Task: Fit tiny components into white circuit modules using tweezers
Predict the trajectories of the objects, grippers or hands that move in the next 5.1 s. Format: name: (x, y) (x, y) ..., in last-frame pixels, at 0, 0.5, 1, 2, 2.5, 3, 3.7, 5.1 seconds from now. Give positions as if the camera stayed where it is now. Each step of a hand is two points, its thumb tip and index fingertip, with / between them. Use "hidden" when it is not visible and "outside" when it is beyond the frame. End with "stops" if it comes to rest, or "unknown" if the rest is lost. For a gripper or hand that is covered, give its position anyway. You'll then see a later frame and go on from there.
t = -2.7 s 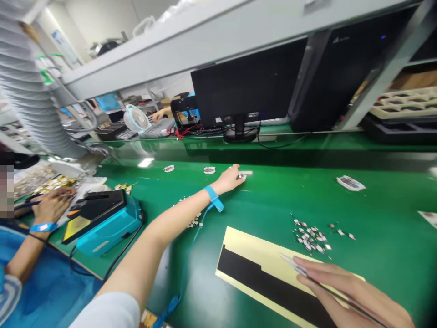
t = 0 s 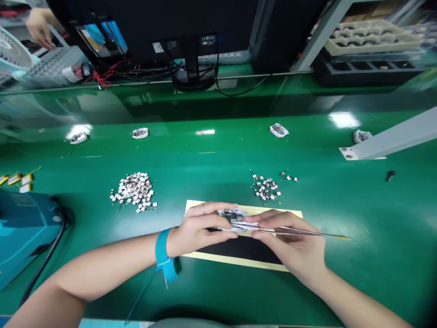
metal tweezers with yellow end: (290, 231) (298, 250) (299, 254) (301, 257) (304, 256) (370, 248) (346, 236) (274, 222)
white circuit module: (234, 220) (235, 224) (235, 225) (239, 226) (242, 230) (235, 119) (198, 129) (198, 129)
white circuit module: (279, 130) (279, 130) (279, 130) (279, 130) (279, 130) (279, 130) (251, 131) (238, 222)
left hand: (235, 236)/(232, 232) (235, 241)/(227, 231) (235, 242)/(228, 232) (230, 243)/(224, 231) (230, 244)/(226, 232) (223, 133)/(217, 132) (245, 134)/(257, 131) (235, 231)/(240, 208)
right hand: (254, 233)/(261, 229) (255, 244)/(258, 244) (257, 247)/(254, 248) (254, 247)/(255, 252) (255, 246)/(263, 251) (298, 225)/(325, 233) (292, 221)/(302, 221) (247, 225)/(250, 224)

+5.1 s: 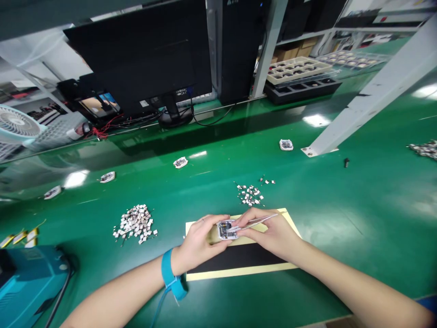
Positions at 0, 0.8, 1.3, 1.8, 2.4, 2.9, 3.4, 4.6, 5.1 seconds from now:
metal tweezers with yellow end: (255, 222) (267, 225) (262, 228) (264, 231) (268, 239) (268, 237) (270, 239) hidden hidden
white circuit module: (227, 230) (229, 228) (225, 226) (224, 229) (223, 229) (223, 230) (222, 230) (116, 163) (114, 168)
left hand: (229, 240)/(229, 218) (228, 242)/(219, 241) (227, 240)/(222, 239) (228, 245)/(222, 235) (228, 245)/(222, 237) (228, 245)/(223, 234) (228, 248)/(222, 227) (130, 162)/(127, 160) (148, 178)/(148, 168)
right hand: (236, 231)/(237, 229) (238, 229)/(241, 228) (237, 236)/(238, 234) (239, 240)/(242, 236) (241, 244)/(238, 243) stops

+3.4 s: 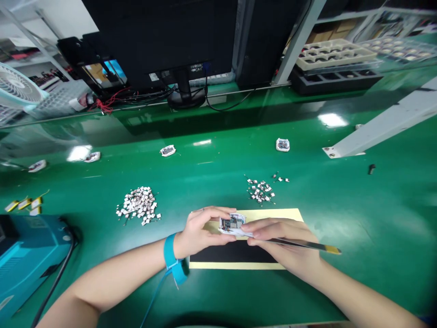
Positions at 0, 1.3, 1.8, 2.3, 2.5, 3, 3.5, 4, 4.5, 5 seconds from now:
metal tweezers with yellow end: (288, 241) hidden hidden hidden (278, 248) (283, 269) (283, 269) (283, 215) (289, 245) (288, 221)
white circuit module: (232, 224) (95, 139) (104, 145) (113, 150) stops
white circuit module: (283, 145) (283, 145) (283, 145) (283, 145) (283, 145) (283, 145) (293, 143) (250, 209) (241, 208) (246, 209)
left hand: (236, 242)/(232, 220) (135, 141)/(132, 138) (153, 160)/(153, 150) (157, 157)/(156, 147) (158, 154)/(158, 146) (236, 150)/(236, 131) (258, 146)/(256, 137) (235, 220)/(237, 199) (242, 223)/(245, 206) (245, 224)/(232, 223)

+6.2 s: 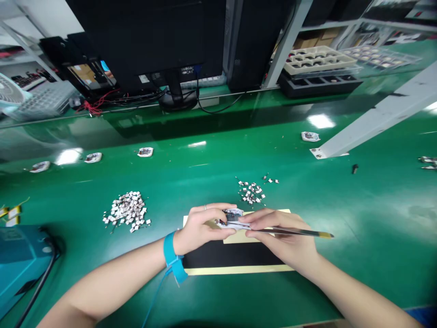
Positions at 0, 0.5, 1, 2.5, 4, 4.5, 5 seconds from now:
metal tweezers with yellow end: (281, 230) (283, 235) (283, 236) (284, 234) hidden hidden (311, 284)
white circuit module: (232, 219) (231, 218) (231, 219) (232, 222) (208, 144) (188, 147) (188, 147)
white circuit module: (310, 137) (310, 137) (310, 137) (310, 137) (310, 137) (276, 142) (219, 152)
left hand: (233, 235)/(227, 226) (235, 234)/(226, 226) (234, 235)/(226, 224) (235, 237)/(232, 222) (218, 147)/(218, 135) (291, 141)/(289, 136) (227, 161)/(229, 144)

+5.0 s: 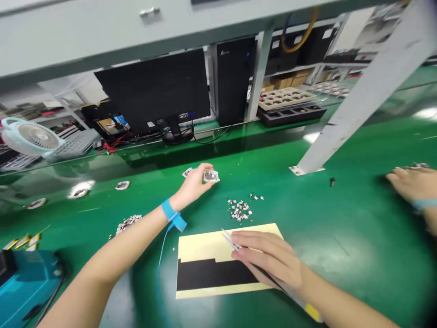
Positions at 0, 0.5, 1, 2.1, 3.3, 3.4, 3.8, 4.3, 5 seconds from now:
metal tweezers with yellow end: (272, 278) (252, 239) (252, 260) (251, 240) (250, 242) (249, 243) (248, 244) (248, 241) (249, 251)
white circuit module: (211, 176) (209, 231) (209, 233) (212, 231) (210, 234) stops
left hand: (215, 183)/(215, 169) (220, 246)/(218, 222) (221, 247)/(220, 228) (219, 244)/(211, 243) (220, 249)/(213, 239) (219, 249)/(214, 239) (219, 250)/(213, 241) (217, 248)/(209, 236) (216, 247)/(210, 239)
right hand: (243, 257)/(234, 255) (228, 243)/(227, 239) (228, 253)/(221, 248) (227, 241)/(227, 237) (228, 247)/(226, 246) (228, 247)/(225, 247) (226, 247)/(223, 247) (227, 247)/(224, 246) (227, 252)/(221, 249)

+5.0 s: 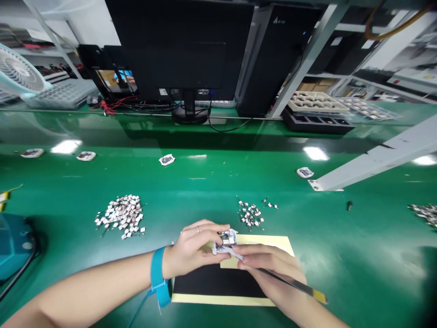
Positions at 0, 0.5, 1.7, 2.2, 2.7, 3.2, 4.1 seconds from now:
metal tweezers with yellow end: (277, 276) (279, 272) (289, 277) (274, 280) (271, 277) (231, 253) (220, 275)
white circuit module: (225, 241) (226, 241) (218, 169) stops
tiny white component: hidden hidden hidden hidden hidden (140, 197) (222, 226)
left hand: (229, 258)/(224, 247) (230, 262)/(226, 243) (215, 173)/(218, 161) (139, 198)/(140, 197) (138, 199)/(136, 200) (145, 201)/(141, 198) (227, 234)/(225, 224)
right hand: (242, 266)/(242, 266) (244, 265)/(247, 265) (253, 250)/(253, 247) (249, 256)/(241, 255) (246, 258)/(241, 257) (237, 256)/(228, 257) (228, 269)/(225, 271)

